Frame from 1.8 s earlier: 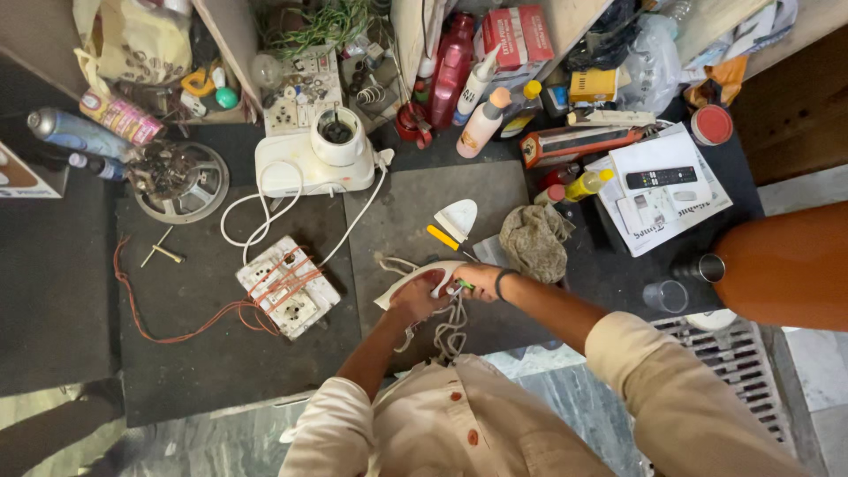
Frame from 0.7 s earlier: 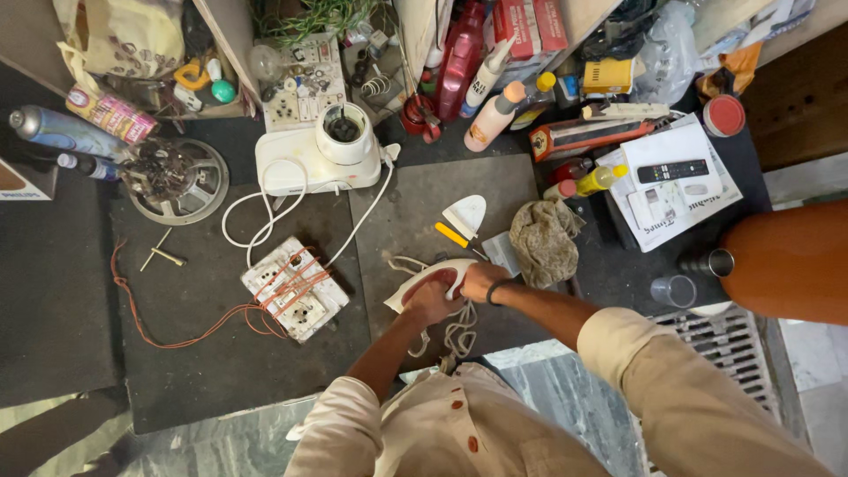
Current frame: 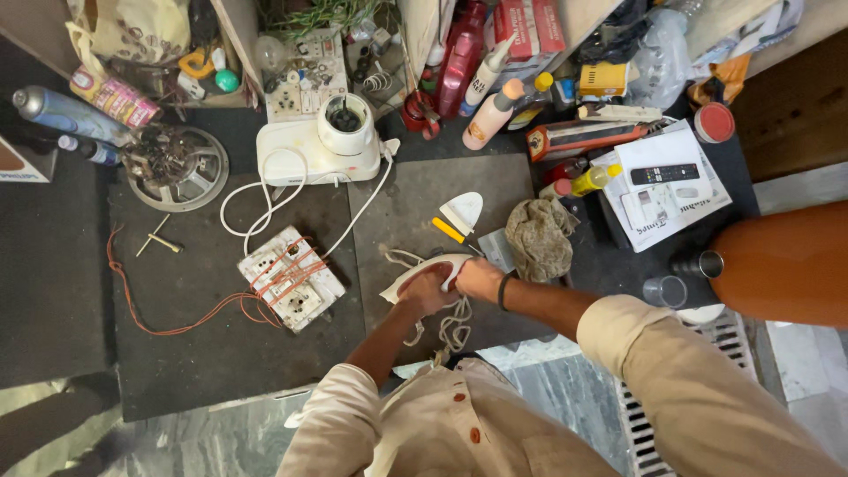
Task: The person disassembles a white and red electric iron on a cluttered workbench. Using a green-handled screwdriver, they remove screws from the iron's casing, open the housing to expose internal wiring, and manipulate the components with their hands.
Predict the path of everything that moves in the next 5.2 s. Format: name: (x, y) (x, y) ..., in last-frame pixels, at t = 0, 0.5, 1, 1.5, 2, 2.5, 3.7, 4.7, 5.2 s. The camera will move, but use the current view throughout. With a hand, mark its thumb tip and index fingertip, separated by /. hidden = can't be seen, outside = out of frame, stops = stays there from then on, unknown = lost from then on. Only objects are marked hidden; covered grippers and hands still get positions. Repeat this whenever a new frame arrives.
white and red electric iron: (427, 277) (431, 277) (428, 278) (427, 279) (428, 274) (428, 277) (427, 278) (429, 279) (444, 282)
right hand: (470, 285)/(470, 286) (467, 272)/(468, 277) (472, 283)/(477, 285) (460, 285)/(459, 286) (471, 275)/(475, 273) (471, 285)/(473, 281) (472, 285)/(468, 283) (484, 274)/(475, 273) (514, 260)/(516, 253)

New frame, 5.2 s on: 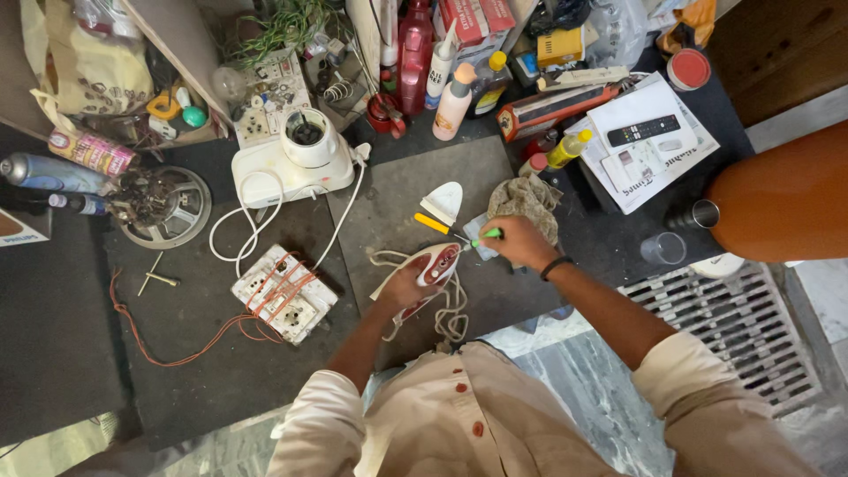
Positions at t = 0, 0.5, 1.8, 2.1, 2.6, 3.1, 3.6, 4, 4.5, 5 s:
white and red electric iron: (421, 276) (425, 269) (437, 273) (445, 270) (421, 276) (415, 277) (415, 279) (421, 276) stops
green-handled screwdriver: (488, 236) (513, 222) (479, 254) (484, 253) (444, 263) (429, 261) (427, 264) (435, 262) stops
left hand: (438, 290)/(426, 258) (415, 294)/(418, 284) (439, 294)/(427, 255) (436, 288)/(430, 259) (393, 279)/(390, 260) (386, 259)/(382, 258) (388, 262)/(380, 260) (399, 263)/(389, 256) (422, 265)/(407, 252) (425, 266)/(410, 252)
right hand: (480, 243)/(482, 236) (522, 213)/(514, 216) (464, 264)/(457, 237) (468, 261)/(461, 235) (429, 283)/(412, 240) (416, 274)/(399, 232) (427, 271)/(404, 238) (437, 275)/(412, 242) (433, 281)/(419, 240) (435, 277)/(422, 239)

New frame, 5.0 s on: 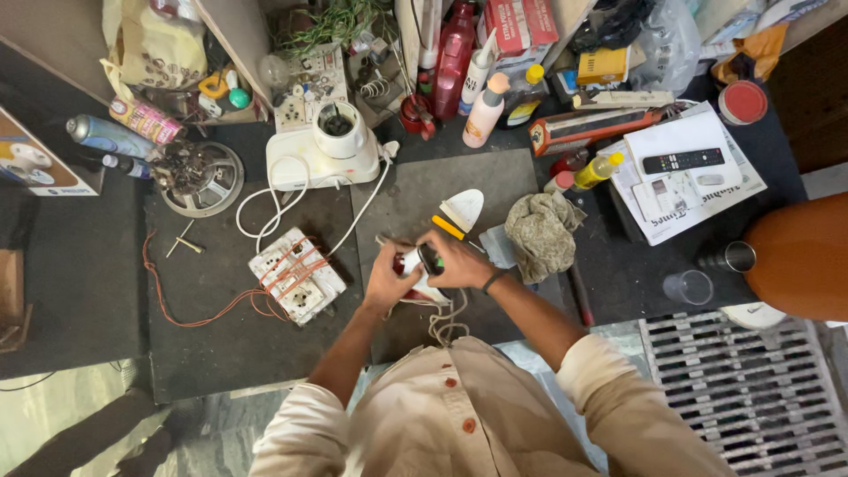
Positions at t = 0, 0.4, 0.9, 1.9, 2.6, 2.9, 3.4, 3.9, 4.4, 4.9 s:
white and red electric iron: (419, 274) (427, 274) (442, 268) (445, 249) (433, 237) (433, 239) (424, 251) (429, 268) (429, 263) (431, 262)
green-handled screwdriver: (436, 262) (456, 264) (478, 252) (472, 206) hidden hidden hidden hidden hidden hidden
left hand: (422, 267)/(409, 251) (417, 260)/(413, 255) (442, 248)/(434, 245) (447, 221)/(438, 228) (424, 200)/(420, 211) (424, 211)/(415, 216) (408, 217)/(408, 233) (401, 241)/(402, 243) stops
right hand: (430, 279)/(422, 239) (449, 280)/(435, 243) (467, 263)/(454, 235) (460, 206)/(456, 204) (440, 231)/(456, 210) (432, 235)/(454, 206) (428, 234)/(432, 216) (424, 251)/(432, 235) (434, 254)/(439, 228) (428, 247)/(435, 223)

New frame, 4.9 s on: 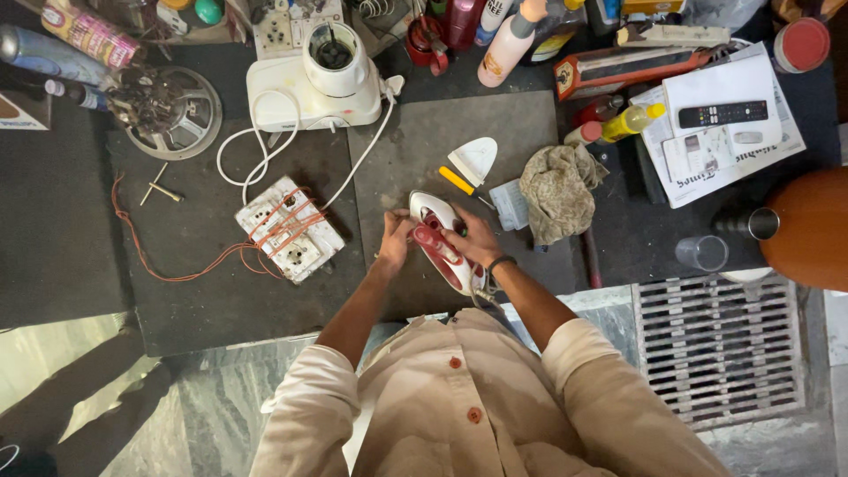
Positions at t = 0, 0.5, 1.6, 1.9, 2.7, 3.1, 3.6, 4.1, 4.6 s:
green-handled screwdriver: hidden hidden hidden hidden hidden hidden (461, 192) (451, 189) (444, 209)
left hand: (411, 223)/(406, 214) (406, 218)/(406, 213) (423, 235)/(429, 206) (418, 232)/(421, 210) (417, 241)/(408, 224) (414, 240)/(412, 220) stops
right hand: (444, 233)/(452, 203) (440, 228)/(448, 201) (443, 229)/(443, 208) (441, 227)/(444, 209) (432, 226)/(445, 220) (433, 225)/(435, 216) (452, 198)/(444, 191) (441, 192)/(439, 189) (433, 212)/(432, 206)

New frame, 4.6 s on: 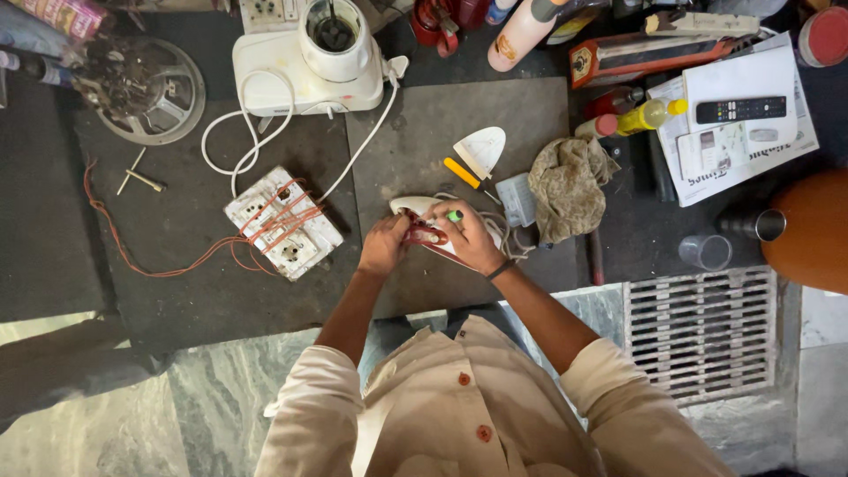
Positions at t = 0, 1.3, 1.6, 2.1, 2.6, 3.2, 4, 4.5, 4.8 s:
green-handled screwdriver: (452, 217) (434, 236) (432, 241) (429, 233) (427, 235) (425, 232) stops
right hand: (440, 220)/(439, 214) (434, 246)/(427, 226) (436, 248)/(435, 236) (426, 242)/(430, 222) (437, 250)/(436, 238) (431, 250)/(428, 236) (441, 239)/(442, 224) (432, 245)/(435, 232) (434, 236)/(434, 223)

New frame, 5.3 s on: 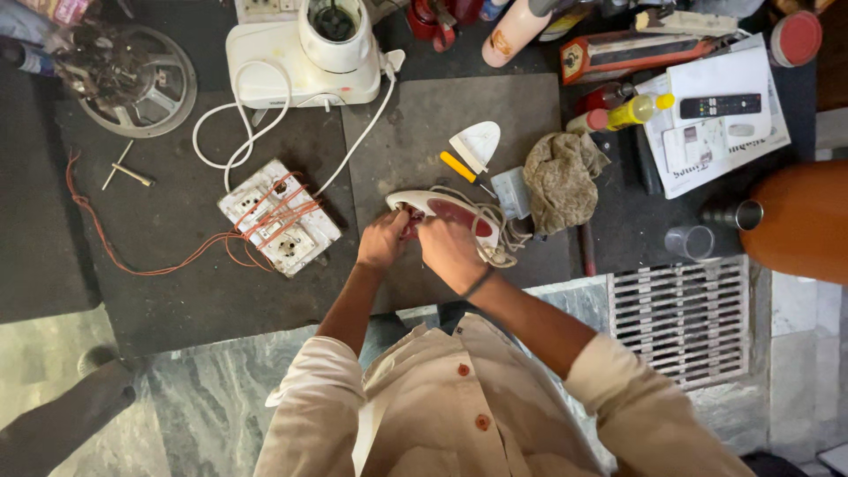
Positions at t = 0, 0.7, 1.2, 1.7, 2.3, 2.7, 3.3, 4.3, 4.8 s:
right hand: (430, 236)/(432, 236) (414, 228)/(415, 223) (417, 228)/(420, 223) (414, 231)/(426, 213) (427, 237)/(436, 230) (421, 236)/(427, 227) (433, 247)/(416, 239) (422, 240)/(423, 220) (429, 242)/(418, 234)

